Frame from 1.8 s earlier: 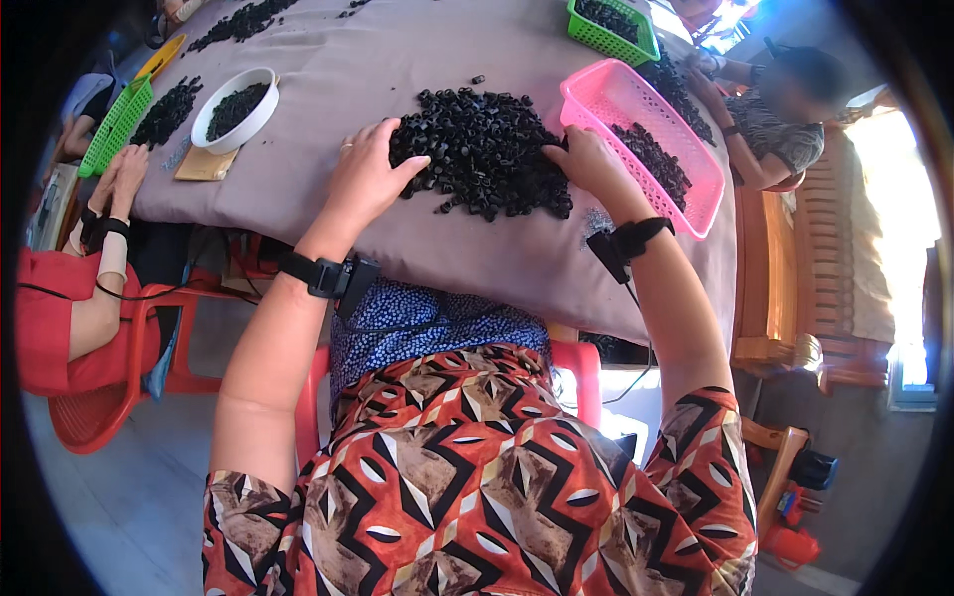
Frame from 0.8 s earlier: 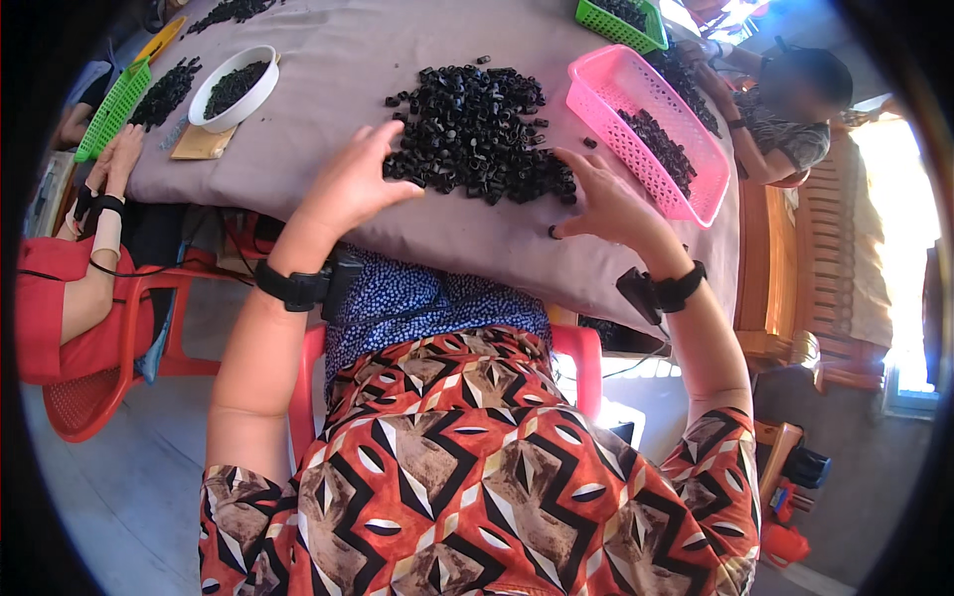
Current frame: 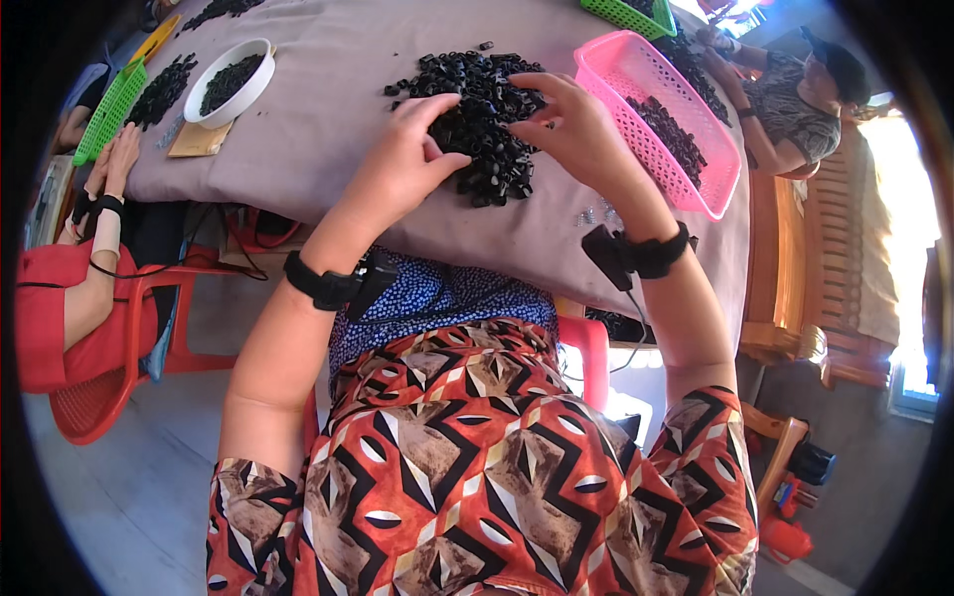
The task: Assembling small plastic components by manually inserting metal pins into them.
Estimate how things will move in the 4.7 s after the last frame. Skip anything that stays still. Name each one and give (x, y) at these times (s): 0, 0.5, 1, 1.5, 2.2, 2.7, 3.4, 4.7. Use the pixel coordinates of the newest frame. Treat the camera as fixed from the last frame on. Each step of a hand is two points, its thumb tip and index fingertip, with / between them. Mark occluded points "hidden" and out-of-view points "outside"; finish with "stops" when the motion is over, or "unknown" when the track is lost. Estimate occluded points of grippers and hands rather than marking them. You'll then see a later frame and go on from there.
small black plastic part: hidden hidden hidden hidden hidden hidden (491, 205) (448, 203)
left hand: (462, 160)/(457, 96) (451, 196)/(456, 159) (456, 208)/(457, 172) (605, 510)/(647, 457) outside (452, 199)/(469, 176) (479, 208)/(482, 202) (447, 212)/(453, 208)
right hand: (515, 133)/(515, 82) (501, 208)/(501, 188) (587, 207)/(590, 195) (579, 220)/(575, 209) (569, 223)/(564, 212) (553, 227)/(554, 219) (508, 211)/(503, 203) (532, 189)/(528, 177)

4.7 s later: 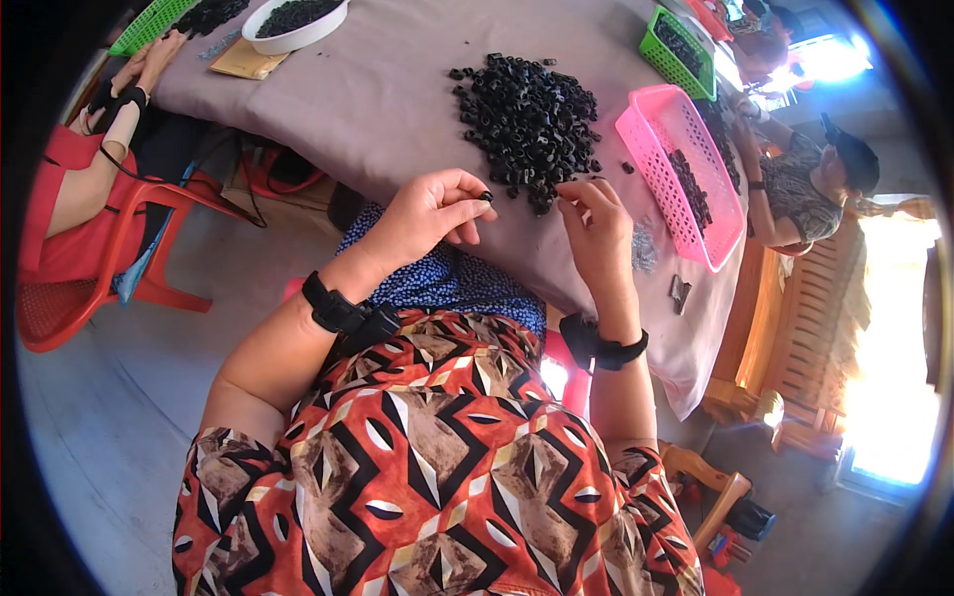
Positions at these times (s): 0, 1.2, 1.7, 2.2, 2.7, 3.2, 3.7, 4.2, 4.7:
left hand: (484, 204)/(488, 202) (487, 208)/(492, 206) (486, 205)/(493, 208) (477, 195)/(487, 204) (477, 188)/(486, 198) (482, 204)/(483, 220) (490, 216)/(488, 232) (490, 216)/(490, 238) (510, 169)/(510, 169)
right hand: (565, 204)/(563, 193) (497, 195)/(497, 188) (499, 196)/(497, 189) (491, 205)/(490, 181) (465, 215)/(492, 196) (468, 223)/(491, 206) (480, 230)/(497, 215) (478, 233)/(496, 222) (660, 172)/(684, 149)

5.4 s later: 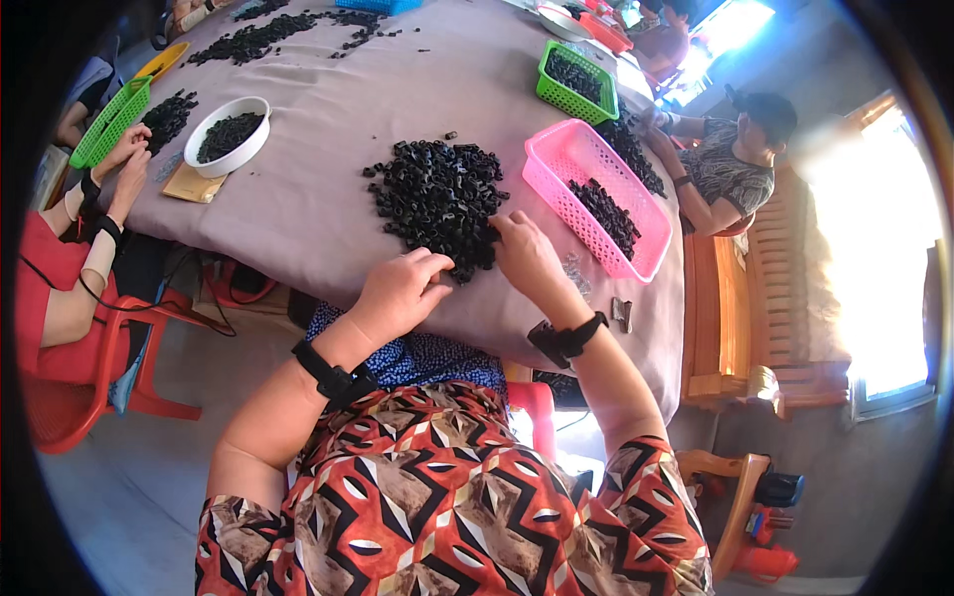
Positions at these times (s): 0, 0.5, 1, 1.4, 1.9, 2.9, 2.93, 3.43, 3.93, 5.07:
small black plastic part: hidden hidden hidden hidden (443, 254) (402, 260) stops
left hand: (446, 287)/(448, 265) (442, 282)/(444, 271) (435, 278)/(440, 260) (434, 277)/(441, 257) (442, 261)/(445, 247) (403, 265)/(399, 255) stops
right hand: (501, 242)/(495, 222) (556, 257)/(555, 245) (537, 281)/(539, 275) (539, 268)/(543, 264) (542, 275)/(543, 266) (533, 291)/(536, 284) (536, 287)/(539, 281) (534, 282)/(532, 275) (542, 268)/(539, 261) (518, 341)/(521, 327)

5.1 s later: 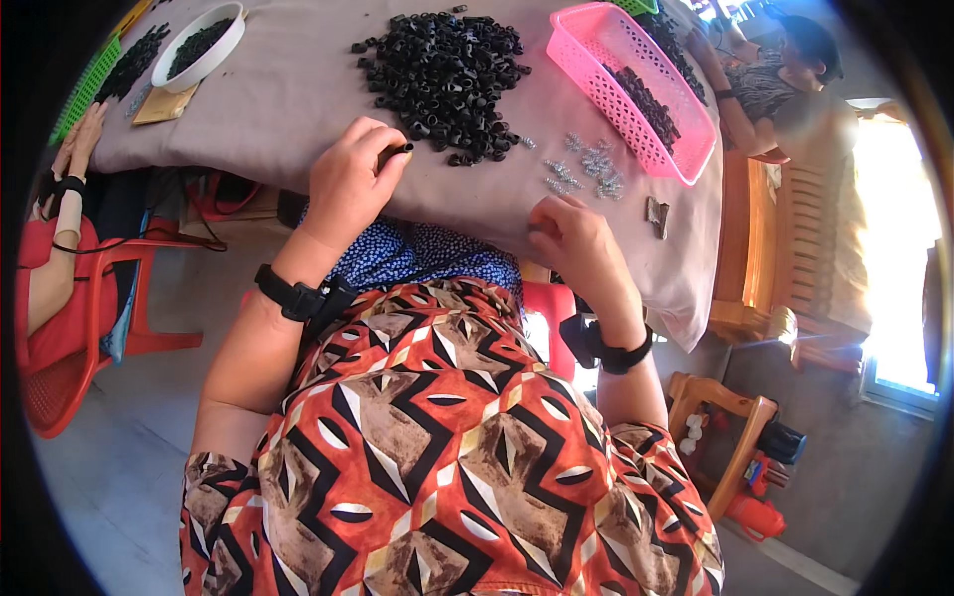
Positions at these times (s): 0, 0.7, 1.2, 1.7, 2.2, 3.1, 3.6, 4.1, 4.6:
small black plastic part: (402, 148) (413, 158) (442, 174) (435, 169) (429, 163) (430, 159) (427, 163) (422, 152) (394, 132)
small metal pin: hidden hidden (440, 160) (440, 172) (432, 169) (434, 165) (430, 160) (426, 156) (398, 138)
left hand: (402, 155)/(400, 144) (413, 165)/(410, 155) (436, 188)/(440, 178) (431, 180)/(438, 176) (431, 172)/(437, 168) (426, 168)/(434, 166) (430, 172)/(434, 169) (418, 160)/(423, 157) (394, 139)/(400, 138)
right hand: (538, 238)/(542, 221) (565, 211)/(571, 199) (448, 161)/(449, 151) (442, 161)/(444, 154) (442, 167)/(436, 155) (446, 164)/(443, 156) (440, 164)/(432, 152) (453, 159)/(445, 144) (450, 156)/(453, 150)

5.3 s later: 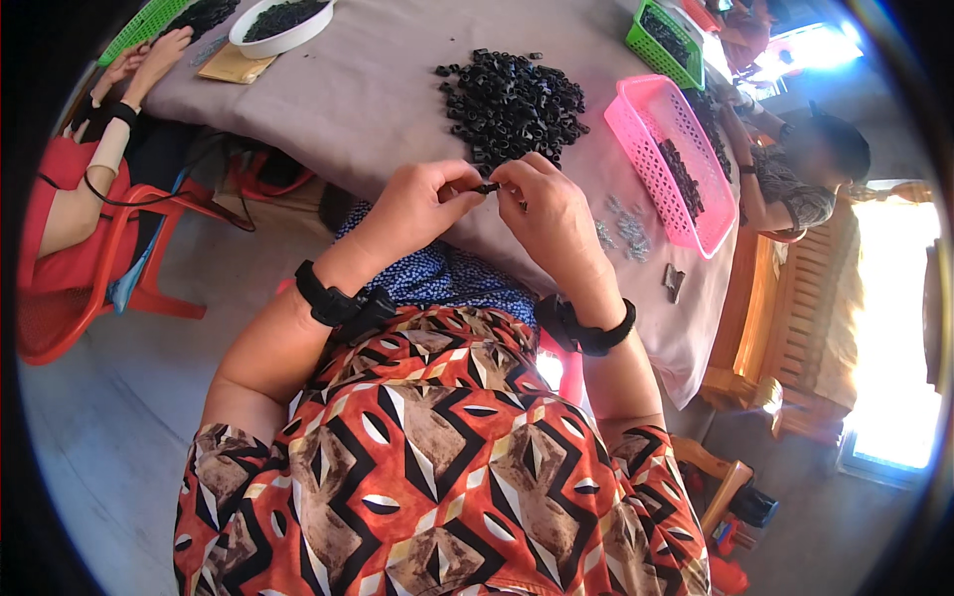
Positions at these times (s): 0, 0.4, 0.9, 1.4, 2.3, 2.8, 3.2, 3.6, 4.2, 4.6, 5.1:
small black plastic part: (481, 189) (481, 194) (488, 203) (487, 190) (473, 172) (465, 162) (544, 154) (611, 154) hidden hidden hidden
small black plastic part: (493, 186) (493, 193) (497, 200) (491, 190) hidden hidden hidden (611, 154) hidden hidden hidden
left hand: (479, 197)/(477, 187) (477, 203)/(481, 188) (482, 210)/(487, 195) (484, 199)/(483, 197) (473, 174)/(483, 182) (462, 165)/(479, 177) (473, 168)/(484, 193) (468, 163)/(475, 184) (472, 187)/(481, 176) (485, 176)/(493, 159) (476, 177)/(477, 168)
right hand: (506, 190)/(501, 181) (507, 195)/(500, 187) (508, 202)/(499, 192) (503, 193)/(496, 185) (466, 194)/(482, 176) (450, 188)/(465, 154) (463, 189)/(480, 164) (584, 164)/(600, 150) (580, 200)/(585, 199) (584, 210)/(583, 199) (609, 230)/(607, 220)

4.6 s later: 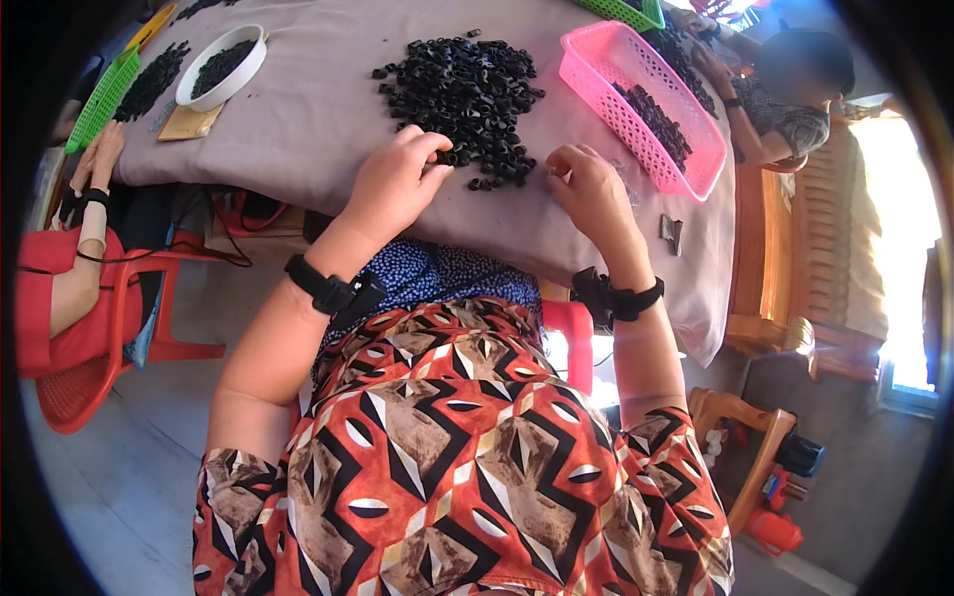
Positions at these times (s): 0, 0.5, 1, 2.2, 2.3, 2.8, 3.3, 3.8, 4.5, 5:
small black plastic part: (441, 155) (435, 164) (442, 161) (443, 180) (451, 187) (458, 202) (446, 188) stops
small black plastic part: hidden hidden hidden hidden hidden hidden hidden (480, 182) (453, 176) (453, 180)
left hand: (445, 165)/(449, 146) (436, 168)/(435, 159) (433, 166)/(434, 160) (443, 189)/(451, 168) (448, 199)/(456, 168) (457, 210)/(461, 179) (452, 194)/(455, 174) (440, 186)/(448, 168) (448, 194)/(454, 172) (444, 194)/(456, 173)
right hand: (558, 177)/(555, 166) (587, 191)/(584, 182) (579, 187)/(576, 181) (474, 180)/(470, 162) (470, 182)/(466, 159) (473, 197)/(475, 177) (463, 196)/(457, 183) (492, 189)/(490, 178) (459, 187)/(460, 173) (457, 191)/(462, 186)

